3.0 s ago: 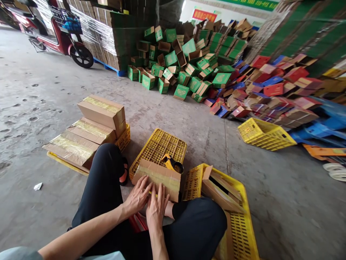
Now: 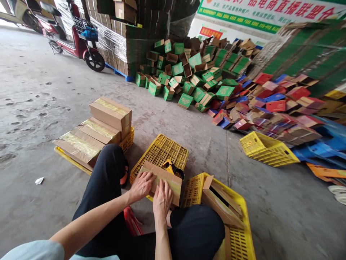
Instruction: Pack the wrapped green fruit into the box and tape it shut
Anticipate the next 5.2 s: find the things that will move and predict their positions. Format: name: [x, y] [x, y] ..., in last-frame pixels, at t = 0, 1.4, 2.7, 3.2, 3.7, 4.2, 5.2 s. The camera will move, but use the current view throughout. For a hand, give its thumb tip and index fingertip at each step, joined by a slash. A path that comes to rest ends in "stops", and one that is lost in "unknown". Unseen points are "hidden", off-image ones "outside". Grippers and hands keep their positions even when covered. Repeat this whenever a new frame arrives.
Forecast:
brown taped cardboard box: [159, 183] [160, 184] [157, 184] [157, 185] [158, 184] [157, 185] [159, 175]
left hand: [151, 182]/[157, 176] [145, 178]/[147, 170] [154, 199]/[159, 184] [149, 190]/[149, 175] [147, 185]/[147, 173] [143, 176]/[141, 168] [148, 176]/[154, 164]
right hand: [158, 186]/[161, 179] [148, 182]/[148, 172] [179, 194]/[179, 190] [157, 192]/[163, 184] [158, 188]/[162, 179] [175, 193]/[179, 191] [145, 183]/[148, 170]

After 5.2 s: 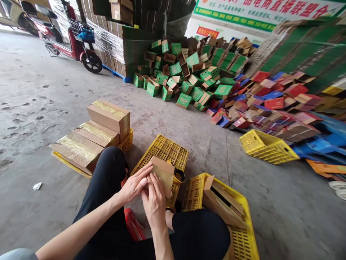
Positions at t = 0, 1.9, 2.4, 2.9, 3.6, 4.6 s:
left hand: [147, 179]/[153, 167] [155, 181]/[157, 166] [153, 179]/[156, 163] [156, 173]/[156, 161] [150, 170]/[154, 162] [152, 169]/[146, 157]
right hand: [144, 186]/[148, 173] [160, 175]/[162, 167] [170, 182]/[168, 174] [169, 179]/[169, 170] [157, 174]/[166, 163] [168, 181]/[168, 176]

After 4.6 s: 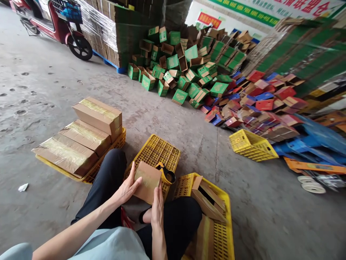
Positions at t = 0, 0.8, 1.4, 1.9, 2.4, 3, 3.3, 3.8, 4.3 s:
left hand: [142, 177]/[136, 163] [138, 163]/[139, 163] [145, 188]/[143, 172] [140, 203]/[146, 188] [138, 188]/[138, 173] [134, 197]/[140, 183] [133, 197]/[138, 180] [134, 199]/[139, 181] [140, 202]/[145, 187]
right hand: [158, 188]/[159, 180] [138, 182]/[143, 172] [153, 197]/[165, 189] [154, 198]/[163, 190] [149, 202]/[159, 192] [141, 206]/[147, 193] [146, 200]/[150, 189] [149, 206]/[151, 196] [149, 206]/[151, 194]

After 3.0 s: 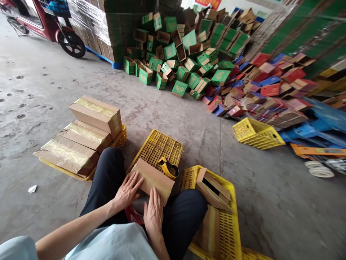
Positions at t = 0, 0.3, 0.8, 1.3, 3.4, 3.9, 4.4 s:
brown taped cardboard box: [151, 183] [151, 180] [152, 181] [151, 180] [153, 181] [159, 185] [155, 182]
left hand: [139, 193]/[143, 179] [137, 192]/[141, 175] [138, 195]/[142, 177] [144, 197]/[149, 183] [141, 174]/[137, 162] [142, 171]/[139, 168] [144, 171]/[147, 166]
right hand: [146, 201]/[150, 188] [151, 195]/[154, 184] [153, 200]/[154, 190] [153, 200]/[155, 189] [161, 195]/[167, 187] [156, 198]/[171, 184] [150, 184]/[154, 170]

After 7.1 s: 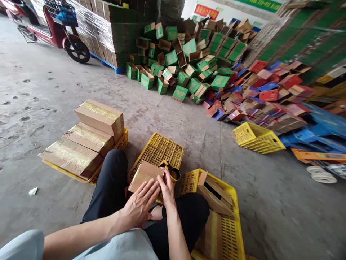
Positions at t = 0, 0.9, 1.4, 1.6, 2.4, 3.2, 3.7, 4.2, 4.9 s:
left hand: [154, 213]/[161, 188] [143, 192]/[139, 166] [142, 172]/[145, 161] [143, 171]/[145, 161] [144, 170]/[147, 166] [142, 185]/[141, 172] [154, 194]/[151, 176] [163, 197]/[168, 187] [140, 179]/[142, 170]

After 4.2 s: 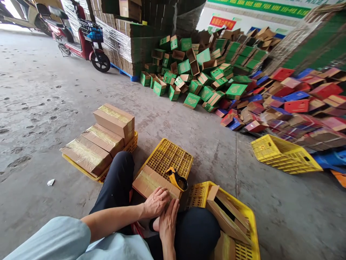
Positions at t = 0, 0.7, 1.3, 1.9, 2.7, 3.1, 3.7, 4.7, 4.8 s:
brown taped cardboard box: [157, 188] [157, 190] [157, 191] [155, 190] [155, 192] [156, 191] [155, 192] [165, 204] [166, 208]
left hand: [167, 207]/[173, 197] [145, 184]/[148, 175] [143, 185]/[148, 177] [149, 200]/[152, 185] [141, 190]/[143, 178] [139, 188]/[143, 178] [141, 192]/[142, 178] [146, 190]/[147, 183] unknown
right hand: [163, 209]/[169, 197] [160, 201]/[169, 194] [146, 189]/[148, 179] [160, 210]/[168, 200] [153, 205]/[164, 197] [142, 194]/[149, 185] [161, 200]/[172, 193] [163, 211]/[179, 199] [162, 207]/[173, 195]

